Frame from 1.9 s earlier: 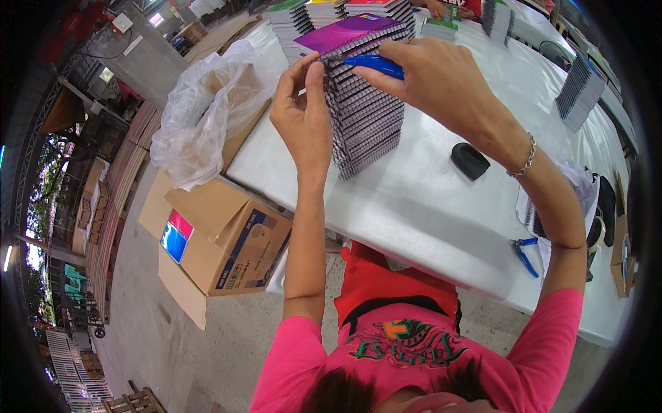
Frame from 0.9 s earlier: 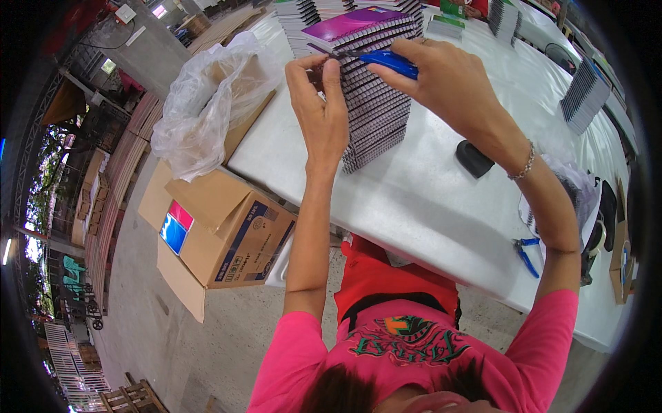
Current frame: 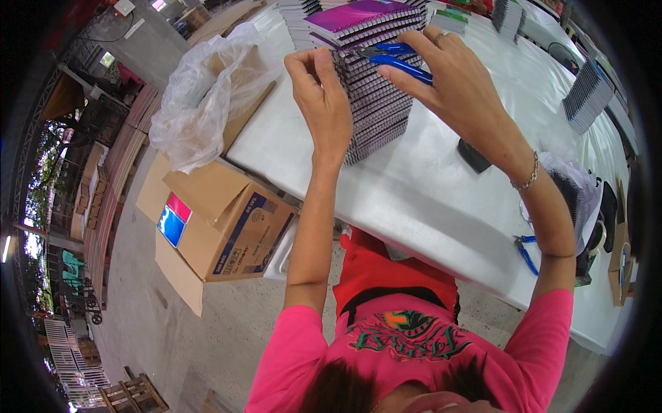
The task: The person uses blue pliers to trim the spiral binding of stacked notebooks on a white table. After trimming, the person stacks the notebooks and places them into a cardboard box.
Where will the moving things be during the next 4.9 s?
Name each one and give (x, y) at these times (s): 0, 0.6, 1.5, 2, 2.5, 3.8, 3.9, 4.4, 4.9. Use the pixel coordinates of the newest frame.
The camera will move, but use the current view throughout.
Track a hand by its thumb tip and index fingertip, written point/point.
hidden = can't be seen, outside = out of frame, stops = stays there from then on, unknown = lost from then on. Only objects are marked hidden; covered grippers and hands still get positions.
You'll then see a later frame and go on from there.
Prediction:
blue-handled cutting pliers: (389, 56) (390, 63) (395, 62) (391, 65) (401, 68) (384, 78) (392, 77) (392, 82) (392, 84)
bunch of black spiral wire offcuts: hidden hidden (324, 80) (323, 82) hidden (325, 91) stops
left hand: (321, 52)/(323, 60) (320, 50)/(325, 59) (340, 68)/(336, 63) (337, 68)/(332, 66) (323, 69)/(329, 70) (342, 79)/(332, 74) (341, 79)/(333, 74) (342, 79)/(334, 74) (340, 83)/(332, 73)
right hand: (384, 77)/(402, 42) (383, 79)/(402, 58) (389, 84)/(411, 51) (389, 86)/(405, 49) (396, 89)/(414, 61) (388, 91)/(402, 62) (390, 95)/(405, 61) (383, 97)/(400, 75) (388, 103)/(403, 67)

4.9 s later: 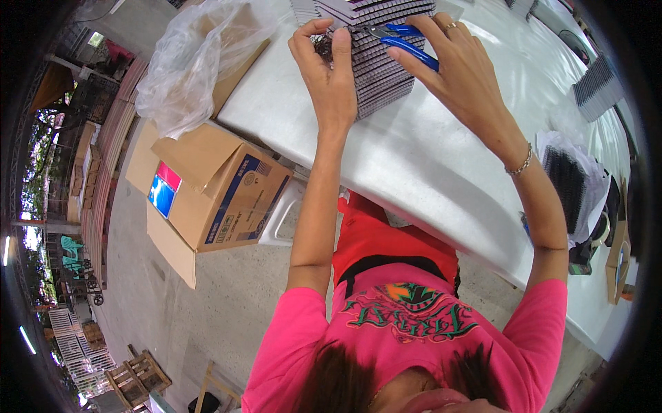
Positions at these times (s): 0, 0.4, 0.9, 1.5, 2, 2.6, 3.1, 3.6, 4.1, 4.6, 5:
blue-handled cutting pliers: (399, 38) (407, 40) (396, 45) (397, 50) (396, 60) (393, 58) (405, 60) (398, 60) (398, 64) (396, 64) (393, 66)
bunch of black spiral wire offcuts: (323, 46) (325, 48) (328, 51) (329, 54) (327, 56) (322, 58) (322, 58) (320, 58) (314, 67) (320, 68) (329, 69)
left hand: (341, 34)/(332, 25) (344, 35)/(335, 30) (349, 41)/(338, 34) (352, 45)/(334, 38) (352, 51)/(340, 44) (342, 50)/(334, 43) (339, 50)/(333, 44) (338, 50)/(334, 44) (316, 48)/(320, 46) (335, 54)/(329, 47) (351, 63)/(339, 54)
right hand: (394, 57)/(412, 21) (395, 56)/(415, 41) (386, 56)/(404, 35) (393, 71)/(407, 38) (388, 74)/(404, 57) (389, 70)/(409, 46) (395, 70)/(413, 44) (392, 69)/(410, 53) (394, 80)/(412, 54) (390, 76)/(407, 68) (392, 84)/(408, 56)

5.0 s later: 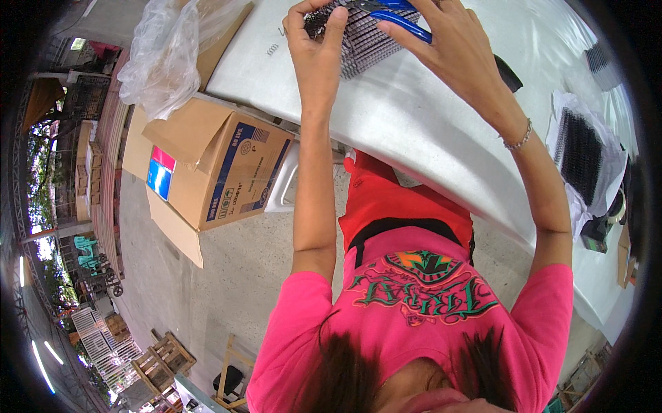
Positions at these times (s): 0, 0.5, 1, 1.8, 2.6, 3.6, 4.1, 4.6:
blue-handled cutting pliers: (391, 11) (399, 22) (389, 24) (388, 25) (386, 30) (399, 41) (413, 87) (388, 97)
bunch of black spiral wire offcuts: (317, 21) (309, 27) (317, 28) (320, 34) (322, 40) (323, 46) (302, 53) (125, 38)
left hand: (341, 11)/(327, 4) (322, 9)/(312, 2) (338, 19)/(328, 11) (345, 25)/(331, 17) (344, 32)/(331, 23) (340, 34)/(333, 28) (282, 41)/(291, 38) (125, 26)/(121, 23)
right hand: (392, 30)/outside (398, 40)/(415, 13) (384, 33)/(401, 27) (389, 43)/(403, 16) (385, 46)/(398, 22) (386, 53)/(404, 43) (409, 97)/(418, 79) (389, 113)/(394, 89)

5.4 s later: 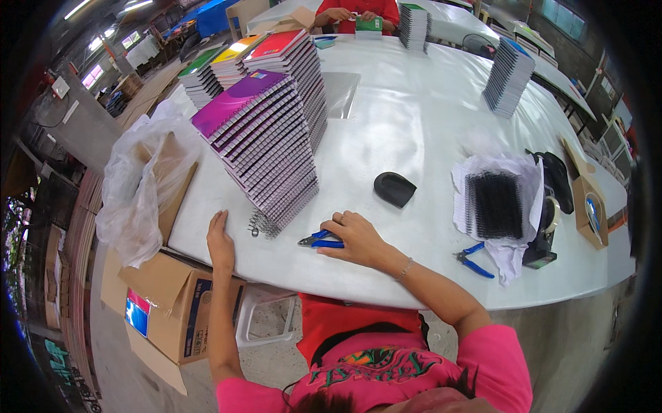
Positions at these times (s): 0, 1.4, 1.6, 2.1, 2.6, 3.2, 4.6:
blue-handled cutting pliers: (322, 240) (300, 212) (296, 213) stops
left hand: (221, 228)/(224, 212) (263, 213)/(255, 201) (260, 212)/(254, 201) (260, 212)/(256, 203) (255, 216)/(250, 203) (262, 214)/(257, 206) (270, 218)/(264, 212)
right hand: (321, 252)/(325, 231) (298, 229)/(304, 200) (293, 230)/(301, 201) (289, 227)/(300, 209) (294, 228)/(303, 200) (293, 228)/(306, 212) (294, 231)/(302, 209)

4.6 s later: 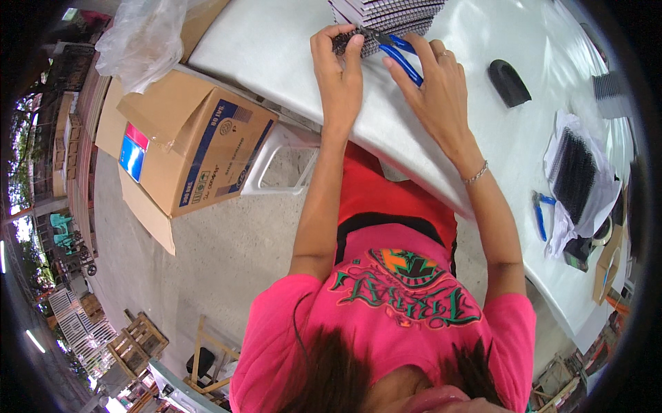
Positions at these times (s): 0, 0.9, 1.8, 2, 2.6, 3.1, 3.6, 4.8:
blue-handled cutting pliers: (394, 49) (398, 57) (402, 61) (400, 61) (400, 62) (392, 62) (400, 65) (393, 67)
bunch of black spiral wire offcuts: (342, 42) (336, 50) (330, 54) (334, 53) (330, 53) (345, 54) stops
left hand: (358, 38)/(348, 29) (350, 39)/(346, 33) (343, 42)/(338, 35) (351, 45)/(340, 34) (347, 46)/(338, 36) (358, 54)/(349, 45) (356, 52)/(341, 37) (355, 59)/(344, 43)
right hand: (386, 65)/(405, 44) (392, 72)/(405, 59) (394, 73)/(408, 63) (395, 74)/(412, 55) (393, 73)/(408, 63) (390, 76)/(405, 58) (396, 78)/(412, 60) (391, 79)/(406, 58)

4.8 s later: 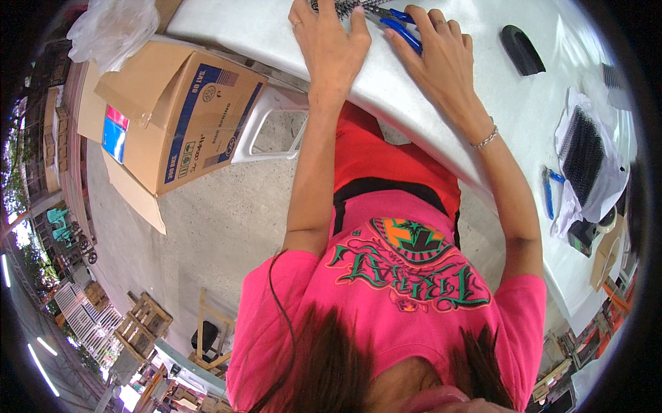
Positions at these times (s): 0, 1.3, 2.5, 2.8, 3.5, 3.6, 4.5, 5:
blue-handled cutting pliers: (397, 22) (394, 20) (435, 37) (491, 5) hidden hidden hidden hidden
right hand: (395, 34)/(412, 13) (394, 32)/(409, 8) (432, 47)/(446, 27) (475, 15)/(498, 2) unknown

